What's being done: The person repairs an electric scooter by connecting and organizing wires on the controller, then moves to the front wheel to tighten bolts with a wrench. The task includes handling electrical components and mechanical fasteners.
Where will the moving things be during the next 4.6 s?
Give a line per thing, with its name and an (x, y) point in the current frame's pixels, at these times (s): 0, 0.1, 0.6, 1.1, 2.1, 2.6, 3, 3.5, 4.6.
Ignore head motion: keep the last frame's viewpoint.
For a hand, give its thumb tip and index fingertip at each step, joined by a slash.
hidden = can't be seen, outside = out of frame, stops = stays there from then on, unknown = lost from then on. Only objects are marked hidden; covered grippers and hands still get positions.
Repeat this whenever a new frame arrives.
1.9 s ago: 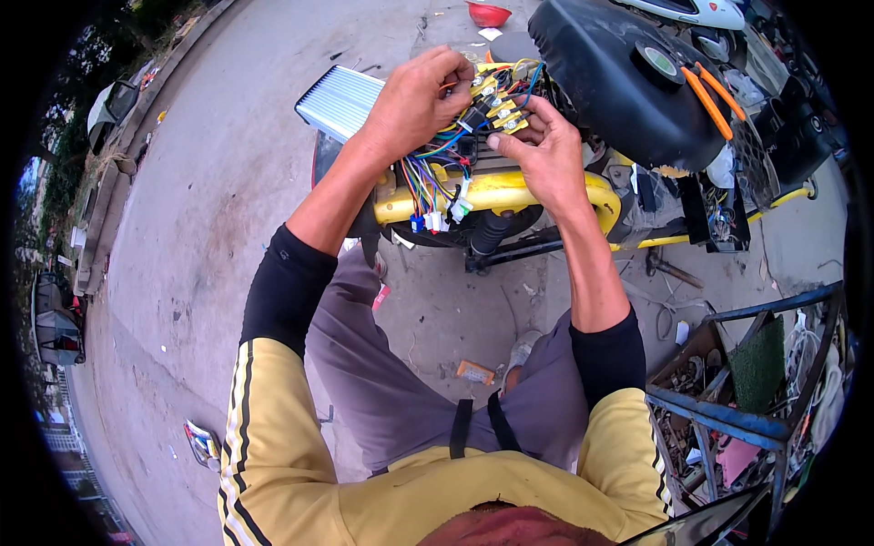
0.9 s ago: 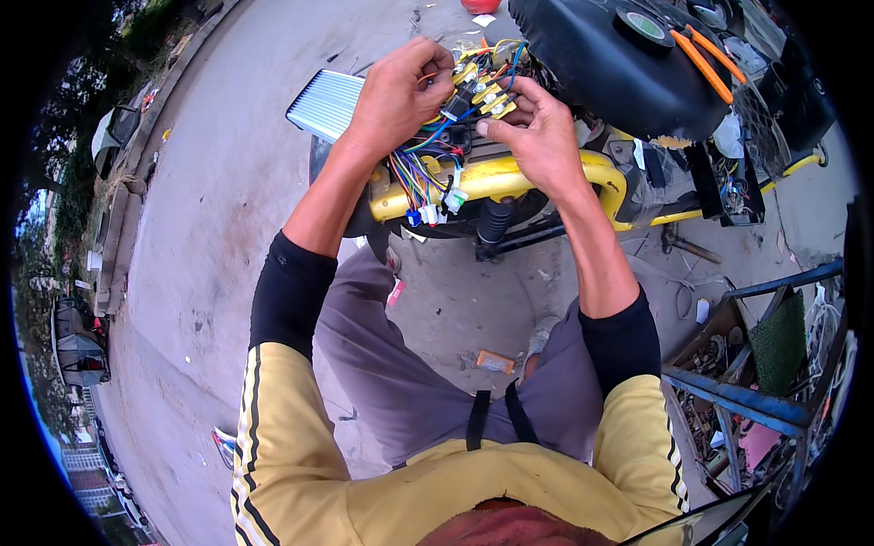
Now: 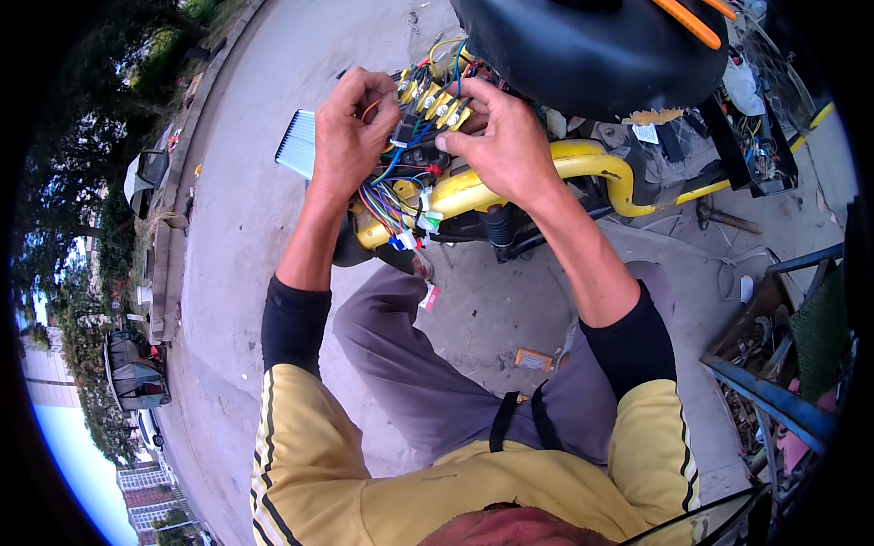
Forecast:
orange wire with green tip: (370, 108) (370, 109) (372, 104) (378, 102) (381, 105) (384, 103) (385, 103) (388, 104) (391, 96)
left hand: (390, 97)/(388, 95) (390, 96)/(388, 94) (391, 93)/(389, 93) (397, 94)/(396, 91) (397, 96)/(394, 93) (400, 94)/(397, 88) (401, 95)/(398, 88) (405, 96)/(406, 89) (413, 90)/(411, 87)
right hand: (440, 139)/(448, 100) (441, 140)/(448, 100) (440, 136)/(449, 95) (446, 138)/(448, 97) (450, 138)/(457, 100) (451, 140)/(455, 99) (450, 140)/(453, 104) (450, 141)/(451, 102) (406, 144)/(409, 99)

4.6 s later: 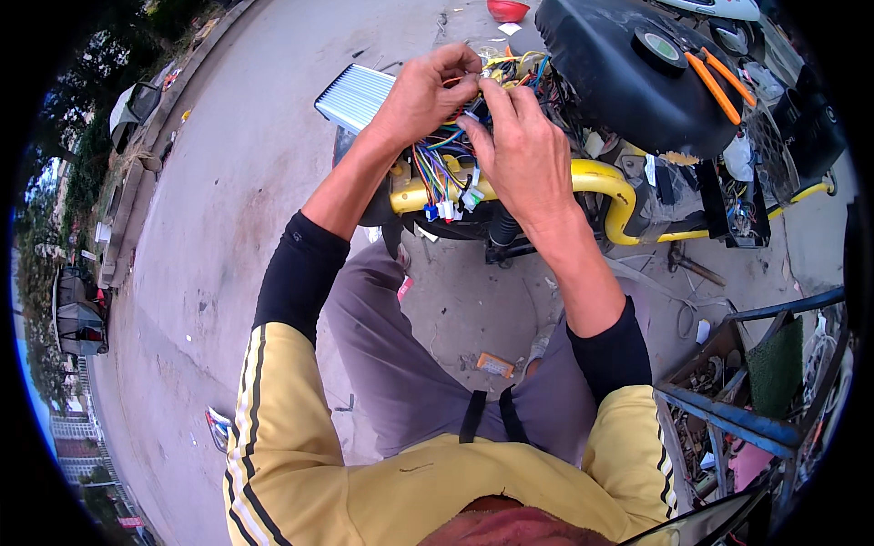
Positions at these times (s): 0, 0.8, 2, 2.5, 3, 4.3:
black plug connector: hidden (480, 104) (479, 117) (487, 123) (488, 121) (477, 112)
right hand: (467, 123)/(486, 86) (472, 116)/(487, 89) (474, 139)/(483, 94) (479, 142)/(512, 103) (478, 142)/(498, 110) (473, 125)/(474, 112)

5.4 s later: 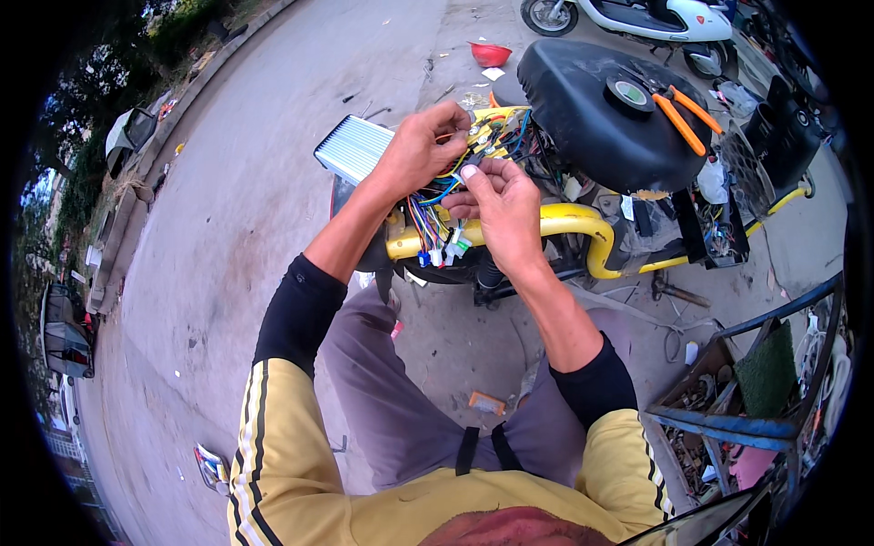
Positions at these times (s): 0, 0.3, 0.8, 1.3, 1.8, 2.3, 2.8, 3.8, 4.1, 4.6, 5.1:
right hand: (468, 166)/(470, 169) (469, 167)/(472, 165) (494, 143)/(488, 153) (504, 142)/(500, 145) (507, 144)/(505, 149) (499, 138)/(498, 144) (502, 141)/(506, 148) (511, 147)/(518, 146) (510, 147)/(508, 148) (506, 150)/(511, 151) (510, 152)/(517, 148)

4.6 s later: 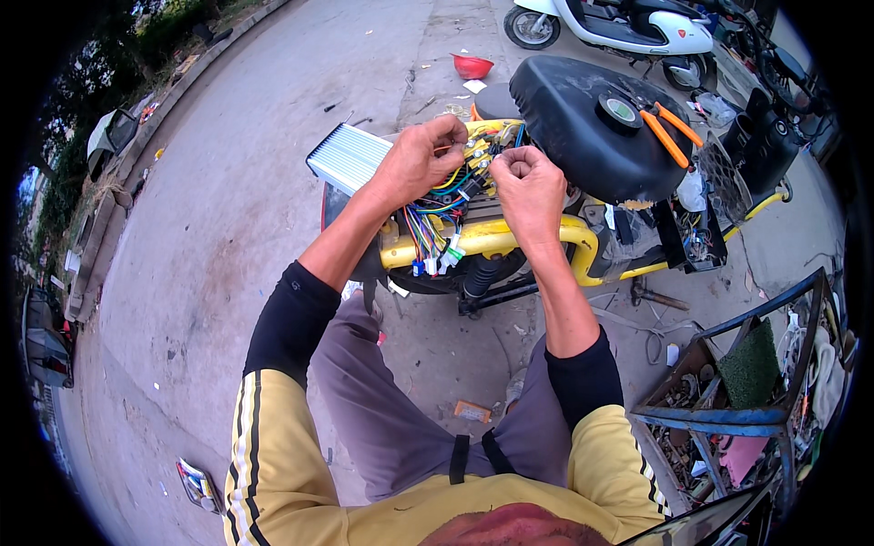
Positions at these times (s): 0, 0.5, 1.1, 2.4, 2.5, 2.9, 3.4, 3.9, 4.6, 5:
orange wire with green tip: (444, 149) (443, 148) (443, 147) (442, 144) (443, 144) (432, 141) (419, 138) (416, 138) (429, 143) (446, 141)
left hand: (459, 149)/(458, 146) (460, 150)/(458, 143) (458, 151)/(458, 144) (459, 146)/(459, 142) (460, 146)/(461, 141) (462, 139)/(460, 140) (440, 136)/(442, 129) (437, 135)/(441, 126) (447, 143)/(451, 138) (462, 143)/(463, 138)
right hand: (497, 161)/(501, 163) (501, 163)/(508, 160) (502, 146)/(497, 131) (504, 186)/(514, 160) (507, 187)/(518, 163) (535, 242)/(539, 240) (495, 288)/(516, 264) (501, 284)/(512, 255) (508, 286)/(508, 278) (524, 281)/(525, 290)

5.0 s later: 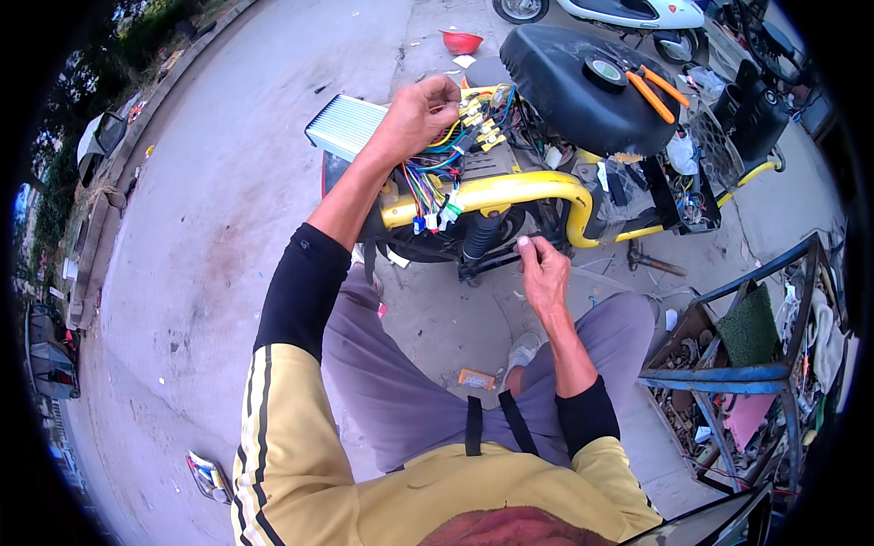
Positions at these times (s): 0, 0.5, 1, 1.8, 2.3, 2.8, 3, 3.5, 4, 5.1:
orange wire with green tip: (440, 108) (423, 109) (388, 162) (423, 220) (413, 241) (431, 230) (434, 224) (427, 218) (434, 215) (414, 227)
multicolored wire bundle with connectors: (429, 197) (429, 197) (429, 197) (427, 194) (429, 195) (432, 192) (446, 195) (444, 207) (437, 198) (434, 200)
left hand: (456, 108)/(457, 104) (433, 103)/(438, 96) (372, 142)/(373, 130) (419, 216)/(415, 197) (416, 221)/(435, 195) (440, 215)/(433, 194) (437, 207)/(439, 186) (437, 204)/(431, 191) (432, 203)/(434, 188) (426, 197)/(424, 187)
right hand: (521, 241)/(522, 251) (504, 187)/(505, 189) (483, 178)/(483, 166) (447, 224)/(449, 207) (465, 211)/(454, 191) (462, 205)/(456, 192) (460, 201)/(458, 187) stops

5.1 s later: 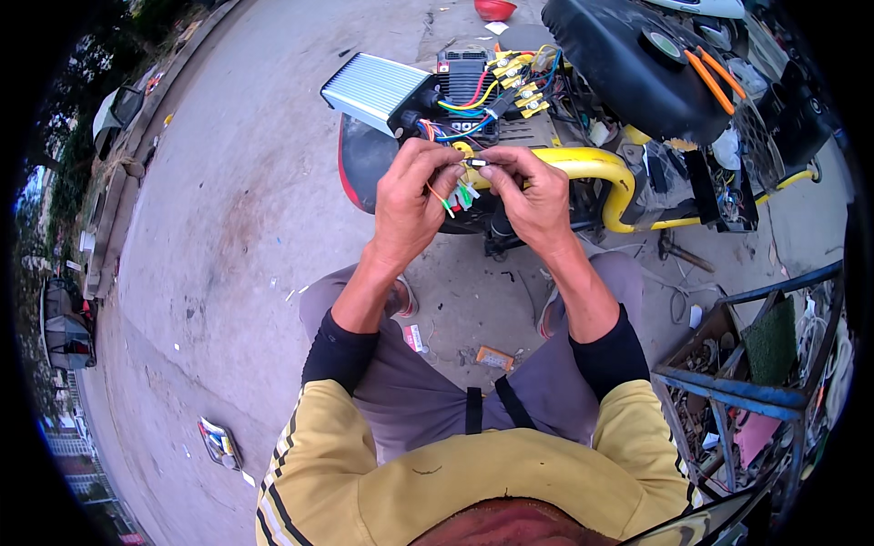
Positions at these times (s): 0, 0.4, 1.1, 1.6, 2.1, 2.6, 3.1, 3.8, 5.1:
orange wire with green tip: (441, 199) (394, 189) (400, 196) (414, 198) (428, 200) (410, 179) (413, 188) (417, 200) (414, 193)
left hand: (455, 167)/(454, 155) (418, 153)/(424, 143) (427, 200)/(429, 171) (436, 200)/(437, 175) (436, 203)/(438, 178) (416, 190)/(423, 166) (420, 202)/(437, 188) (437, 201)/(432, 179) (447, 210)/(438, 177)
right hand: (488, 169)/(486, 155) (500, 162)/(501, 146) (503, 183)/(498, 158) (589, 177)/(596, 157) (584, 199)/(590, 184) (471, 216)/(480, 179) (472, 204)/(473, 172) (497, 192)/(496, 159) (483, 198)/(502, 182)

